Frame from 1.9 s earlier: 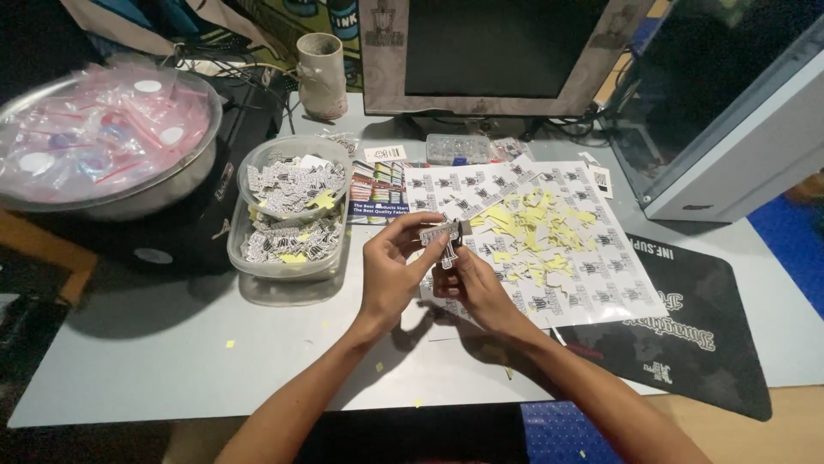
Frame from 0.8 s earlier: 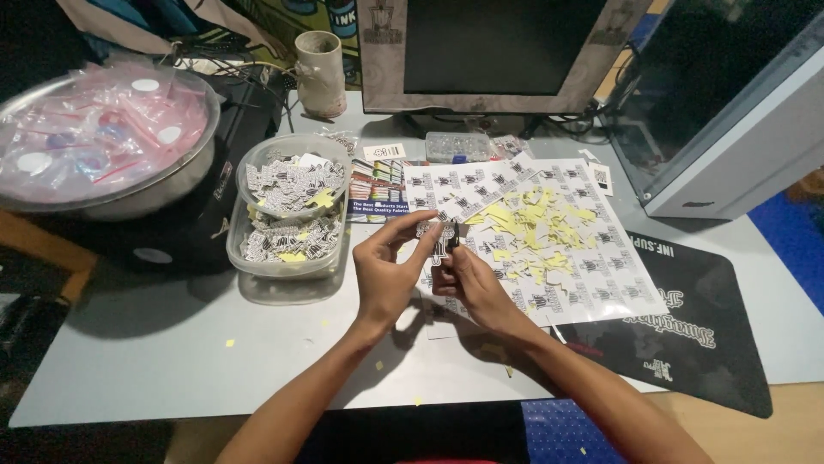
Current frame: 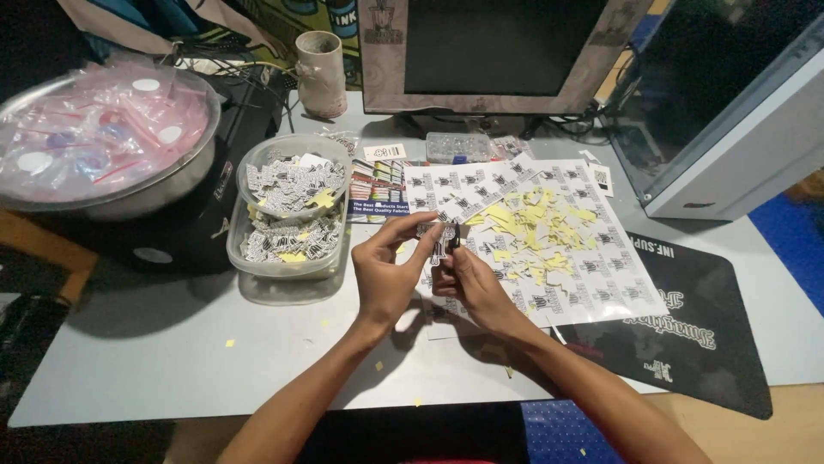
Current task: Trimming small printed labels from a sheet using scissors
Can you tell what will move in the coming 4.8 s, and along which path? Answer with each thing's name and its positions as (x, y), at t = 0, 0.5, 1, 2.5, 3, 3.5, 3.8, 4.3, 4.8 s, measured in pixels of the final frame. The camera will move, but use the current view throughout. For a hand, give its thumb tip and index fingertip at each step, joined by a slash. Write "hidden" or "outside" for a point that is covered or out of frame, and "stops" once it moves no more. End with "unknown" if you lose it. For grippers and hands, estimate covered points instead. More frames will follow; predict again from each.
red-handled thread snips: (457, 240) (458, 237) (460, 238) (457, 239) (449, 243) (438, 249) (449, 241) stops
small contoured logo label: (440, 240) (447, 244) (451, 246) (441, 239) (433, 232) (424, 225) (433, 219) stops
left hand: (441, 232)/(435, 211) (448, 234)/(441, 221) (450, 236)/(442, 224) (439, 232)/(434, 214) (433, 229)/(420, 204) (432, 225)/(416, 203) (438, 228)/(425, 214) stops

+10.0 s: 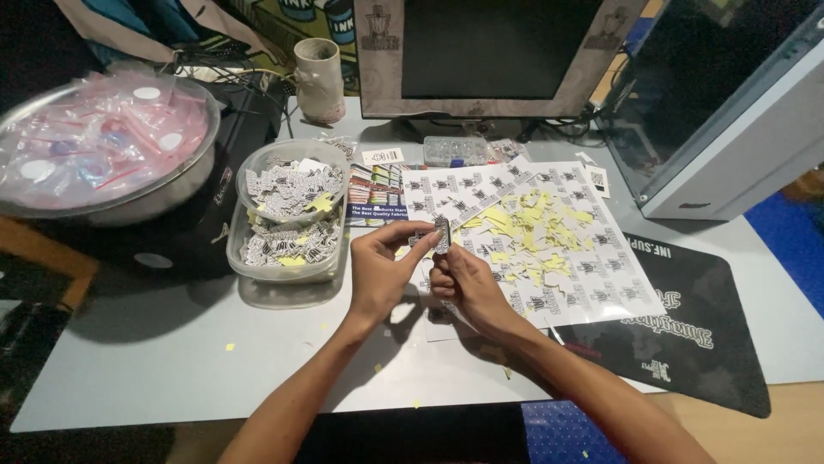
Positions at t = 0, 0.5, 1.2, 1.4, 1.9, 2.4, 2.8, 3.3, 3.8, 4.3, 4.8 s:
red-handled thread snips: (448, 244) (456, 236) (489, 229) (485, 231) (488, 228) (493, 234) (482, 234) (478, 234) (479, 233) (503, 233) (489, 236)
long strip of printed labels: (485, 192) (485, 192) (485, 192) (485, 192) (485, 192) (485, 192) (485, 192) (471, 202) (474, 213) (488, 208) (493, 200)
left hand: (441, 237)/(435, 224) (444, 241)/(437, 224) (432, 234)/(433, 222) (435, 238)/(442, 224) (383, 208)/(317, 183) (431, 234)/(439, 219) (444, 241)/(445, 232) (428, 245)/(437, 242) (422, 232)/(430, 210) (419, 224)/(409, 205) (427, 224)/(426, 219)
right hand: (452, 243)/(440, 268) (460, 235)/(444, 255) (465, 236)/(456, 239) (460, 237)/(454, 240) (467, 235)/(455, 237) (474, 239)/(467, 231) (469, 246)/(463, 240) (464, 247)/(459, 241) (463, 239)/(463, 240) (478, 229)/(469, 242) (462, 232)/(456, 235)

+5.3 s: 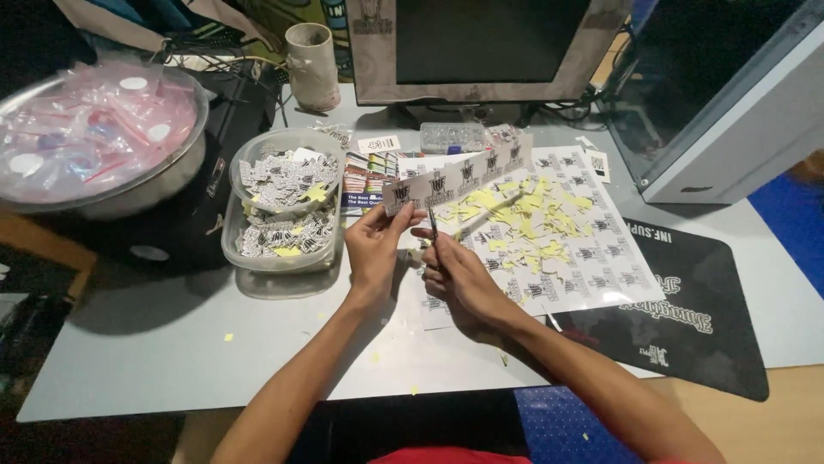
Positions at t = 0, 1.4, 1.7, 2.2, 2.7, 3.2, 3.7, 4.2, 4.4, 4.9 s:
long strip of printed labels: (458, 177) (468, 190) (467, 187) (468, 198) (462, 209) (453, 200) (462, 199) (470, 194) (469, 194) (457, 191)
left hand: (414, 206)/(412, 201) (429, 219)/(423, 213) (430, 221)/(422, 213) (422, 218)/(417, 219) (438, 227)/(430, 221) (409, 205)/(408, 201) (430, 217)/(425, 226) (432, 217)/(418, 242) (432, 216)/(419, 241) (427, 216)/(421, 210)
right hand: (442, 237)/(412, 232) (443, 235)/(426, 250) (442, 234)/(429, 250) (441, 238)/(427, 252) (446, 232)/(421, 242) (439, 241)/(412, 260) (446, 235)/(423, 248) (447, 231)/(427, 247) (448, 230)/(430, 249) (448, 228)/(436, 245)

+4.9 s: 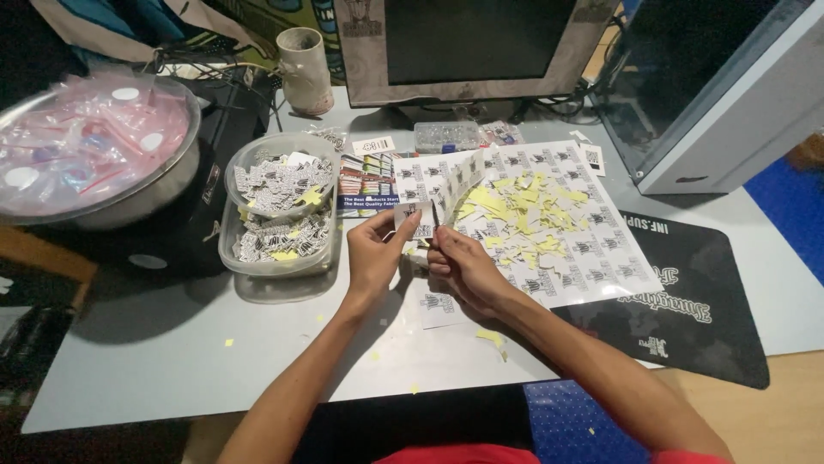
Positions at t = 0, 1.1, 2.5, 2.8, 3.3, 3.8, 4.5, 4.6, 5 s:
red-handled thread snips: (435, 224) (469, 218) (465, 220) (463, 217) (441, 222) stops
square printed logo label: hidden (424, 230) (417, 229) (413, 222) (409, 219) (417, 226) stops
left hand: (421, 215)/(414, 209) (428, 217)/(431, 216) (375, 194)/(408, 194) (435, 225)/(428, 215) (423, 220)/(414, 209) (432, 226)/(423, 214) stops
right hand: (442, 226)/(431, 244) (440, 228)/(437, 227) (437, 231)/(434, 233) (438, 229)/(435, 223) (446, 231)/(419, 237) (449, 235)/(419, 242) (451, 234)/(425, 251) (450, 234)/(423, 248) (451, 234)/(430, 251)

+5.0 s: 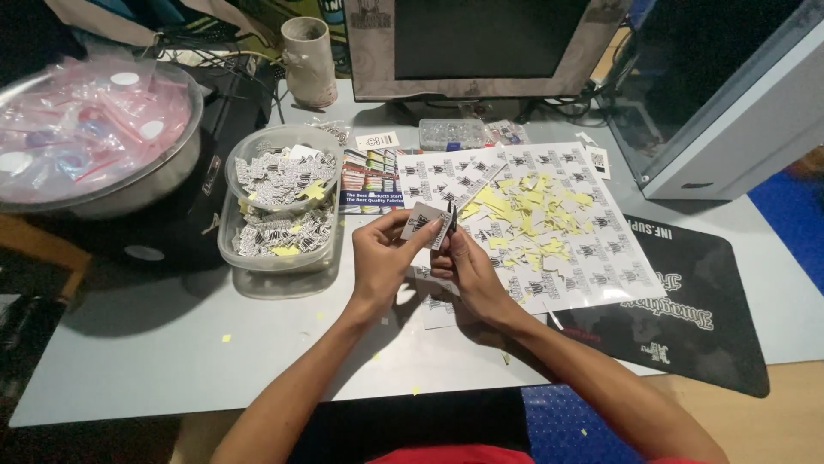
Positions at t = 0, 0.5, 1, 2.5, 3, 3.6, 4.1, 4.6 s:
square printed logo label: (426, 226) (424, 224) (423, 221) (421, 216) stops
left hand: (444, 225)/(433, 212) (442, 226)/(431, 212) (439, 224)/(430, 211) (436, 222)/(428, 207) (436, 221)/(427, 205) (430, 218)/(414, 193) (424, 220)/(408, 194) (423, 223)/(406, 194)
right hand: (458, 234)/(435, 250) (454, 235)/(437, 252) (454, 235)/(438, 253) (456, 236)/(435, 251) (455, 236)/(436, 254) (448, 242)/(430, 263) stops

